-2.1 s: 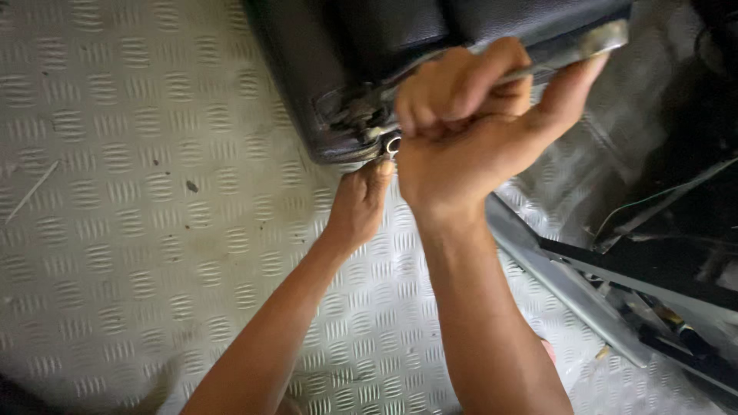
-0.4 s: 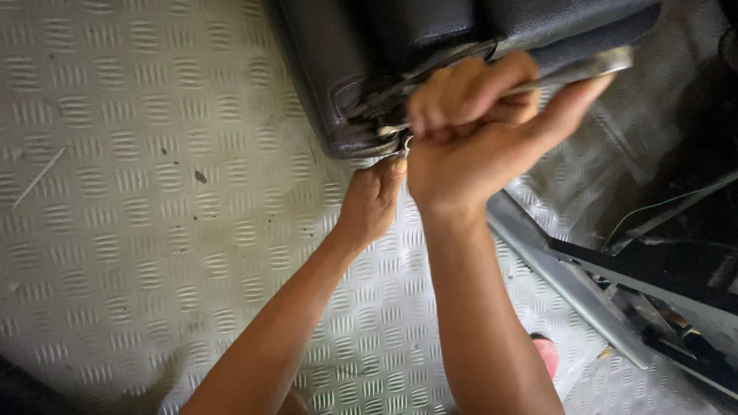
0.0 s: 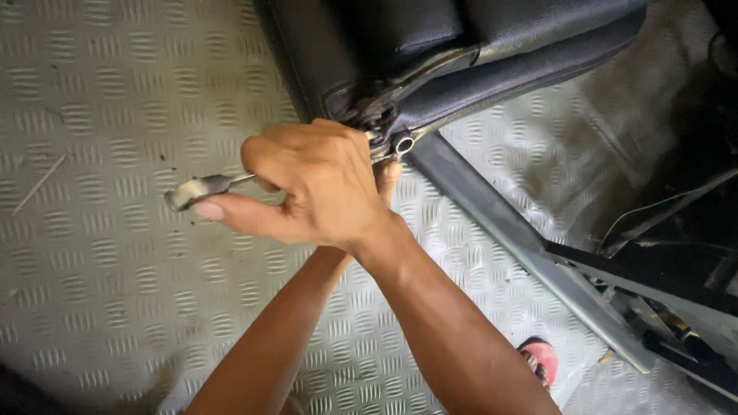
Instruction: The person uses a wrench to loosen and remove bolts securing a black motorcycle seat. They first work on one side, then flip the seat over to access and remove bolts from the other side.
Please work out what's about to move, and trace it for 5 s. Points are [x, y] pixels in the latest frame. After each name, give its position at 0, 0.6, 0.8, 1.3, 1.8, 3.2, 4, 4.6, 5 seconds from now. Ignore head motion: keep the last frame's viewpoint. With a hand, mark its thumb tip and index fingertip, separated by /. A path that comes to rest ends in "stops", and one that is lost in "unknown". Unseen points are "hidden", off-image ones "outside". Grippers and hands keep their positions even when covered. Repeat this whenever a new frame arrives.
long silver ratcheting wrench: [263, 174] [503, 98] [493, 93] [307, 165] [494, 87] [500, 111] [296, 186] [498, 100] [497, 99]
silver combination wrench: [375, 167] [376, 172] [377, 175] [385, 164] [380, 175] [383, 173] [387, 164] [364, 214] [358, 203]
left hand: [396, 171]/[393, 165] [397, 166]/[398, 178] [396, 166]/[400, 171] [389, 172]/[398, 178] [398, 167]/[401, 179] [408, 165]/[406, 176] [288, 184]/[326, 184] [391, 222]/[376, 205] [337, 150]/[279, 101]
right hand: [222, 207]/[271, 178] [597, 104]/[487, 136] [607, 86]/[462, 141] [260, 203]/[298, 177] [611, 87]/[462, 142] [605, 113]/[473, 154] [247, 228]/[284, 179] [612, 104]/[475, 146] [610, 102]/[475, 146]

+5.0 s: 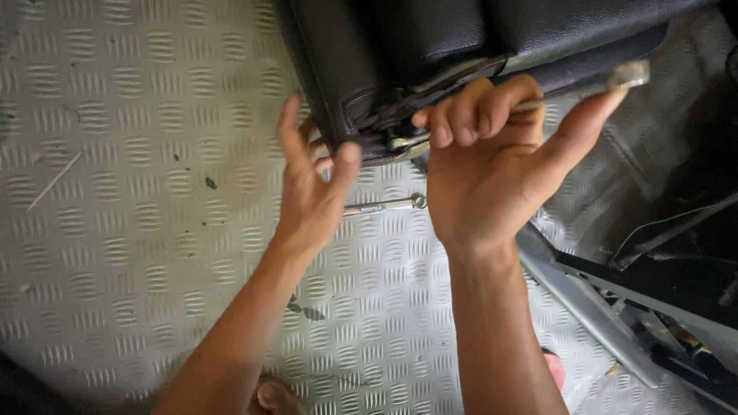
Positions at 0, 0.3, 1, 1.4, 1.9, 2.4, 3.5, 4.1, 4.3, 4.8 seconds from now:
long silver ratcheting wrench: [517, 108] [514, 119] [536, 101] [515, 107] [509, 89] [498, 82] [508, 98] [458, 100] [366, 152] [519, 91]
silver combination wrench: [369, 207] [369, 207] [369, 207] [344, 206] [113, 187] [62, 164] stops
left hand: [350, 155]/[293, 104] [354, 139]/[295, 97] [382, 203]/[322, 138] [322, 225]/[319, 213] [108, 199]/[92, 199] [309, 71]/[255, 31] [340, 63]/[272, 19] [343, 55]/[275, 16] [339, 61]/[277, 23] [343, 61]/[275, 13]
right hand: [634, 116]/[493, 155] [615, 138]/[494, 157] [640, 118]/[488, 147] [620, 109]/[493, 144] [475, 81]/[471, 95] [451, 83]/[450, 91] [485, 94]/[467, 109] [400, 121]/[418, 116] [361, 157]/[375, 144] [491, 85]/[478, 97]

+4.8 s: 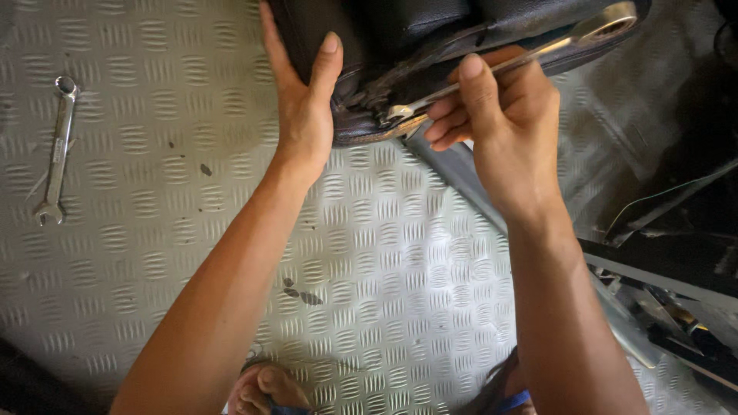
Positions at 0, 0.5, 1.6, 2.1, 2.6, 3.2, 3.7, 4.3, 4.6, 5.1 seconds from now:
long silver ratcheting wrench: [505, 66] [494, 69] [491, 63] [307, 155] [504, 70] [476, 80] [491, 135] [528, 110] [496, 67] [465, 58]
left hand: [333, 44]/[265, 1] [336, 45]/[267, 3] [333, 44]/[264, 8] [334, 39]/[264, 3] [329, 42]/[264, 2] [360, 71]/[265, 20] [351, 61]/[264, 2] [379, 135]/[285, 78] [366, 146]/[289, 83] [390, 154]/[280, 69]
right hand: [476, 60]/[465, 76] [459, 72]/[454, 84] [460, 58]/[449, 78] [348, 139]/[337, 120] [469, 68]/[458, 77] [413, 94]/[425, 95] [417, 145]/[416, 141] [501, 102]/[482, 104] [451, 62]/[445, 72] [416, 72]/[426, 73]

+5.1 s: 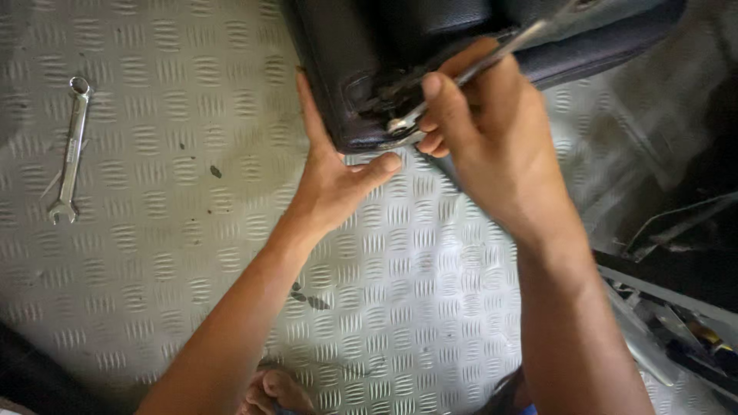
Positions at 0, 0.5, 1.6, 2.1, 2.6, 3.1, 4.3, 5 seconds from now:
long silver ratcheting wrench: [484, 63] [516, 86] [538, 101] [533, 101] [371, 174] [540, 112] [451, 150] [561, 90]
left hand: [402, 160]/[292, 71] [405, 157]/[301, 82] [421, 141]/[305, 81] [420, 143]/[306, 81] [349, 126]/[323, 90] [416, 144]/[308, 77] [404, 150]/[308, 85] [417, 149]/[290, 111]
right hand: [432, 78]/[442, 78] [448, 89]/[458, 97] [496, 89]/[492, 90] [482, 94]/[474, 103] [385, 152]/[386, 139] [507, 104]/[494, 104] [397, 144]/[403, 133] [534, 102]/[523, 90]

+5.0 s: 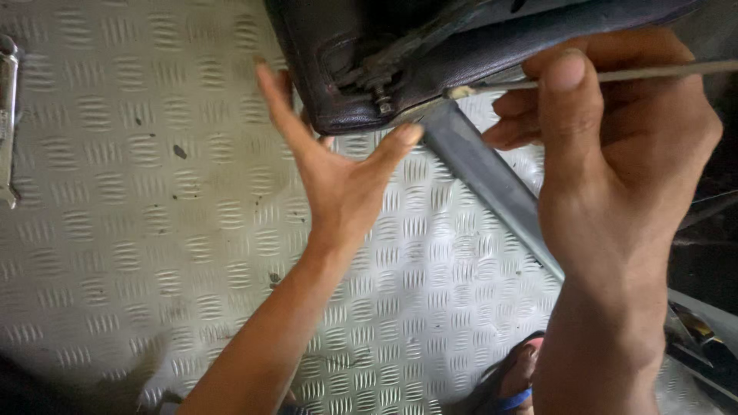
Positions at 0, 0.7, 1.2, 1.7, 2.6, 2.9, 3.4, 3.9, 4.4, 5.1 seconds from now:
long silver ratcheting wrench: [617, 75] [564, 88] [325, 174] [644, 98] [553, 95] [310, 207] [534, 62] [457, 97] [493, 138] [506, 203]
left hand: [417, 129]/[263, 77] [417, 124]/[282, 64] [401, 104]/[284, 59] [416, 135]/[283, 54] [418, 128]/[296, 57] [344, 92]/[305, 50] [417, 117]/[296, 42] [418, 117]/[297, 42] [390, 147]/[301, 76] [409, 170]/[319, 80]
right hand: [580, 91]/[560, 70] [505, 75]/[491, 86] [376, 165]/[376, 149] [556, 91]/[548, 85] [465, 101]/[472, 100] [347, 206]/[324, 177] [492, 96]/[474, 97] [407, 103]/[421, 137] [443, 141]/[445, 168] [462, 198]/[460, 210]

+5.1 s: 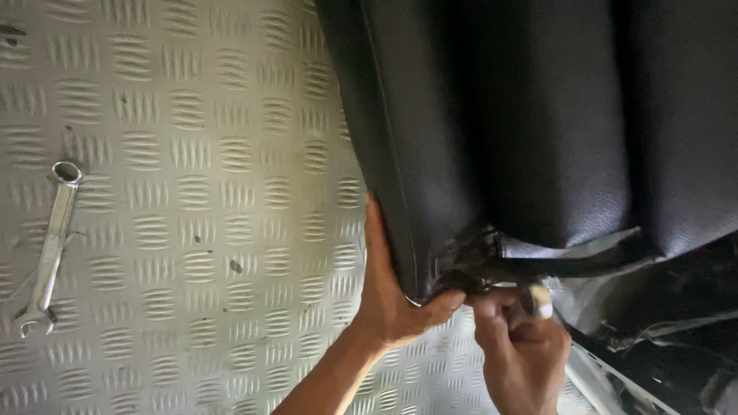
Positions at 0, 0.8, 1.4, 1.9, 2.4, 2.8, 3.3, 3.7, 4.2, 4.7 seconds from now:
long silver ratcheting wrench: [525, 309] [595, 304] [623, 266] [621, 291] [550, 395] [639, 277] [555, 291] [414, 358] [616, 283] [579, 240]
left hand: [461, 300]/[366, 192] [446, 259]/[358, 165] [432, 251]/[341, 157] [435, 245]/[349, 150] [434, 242]/[347, 152] [434, 244]/[346, 147] [432, 238]/[344, 150] [425, 237]/[338, 149] stops
right hand: [485, 301]/[480, 307] [594, 313]/[549, 294] [644, 269]/[598, 255] [586, 290]/[561, 270] [511, 347]/[508, 333] [649, 286]/[597, 262] [518, 286]/[504, 272] [409, 383]/[399, 371] [638, 282]/[596, 267] [608, 235]/[569, 226]

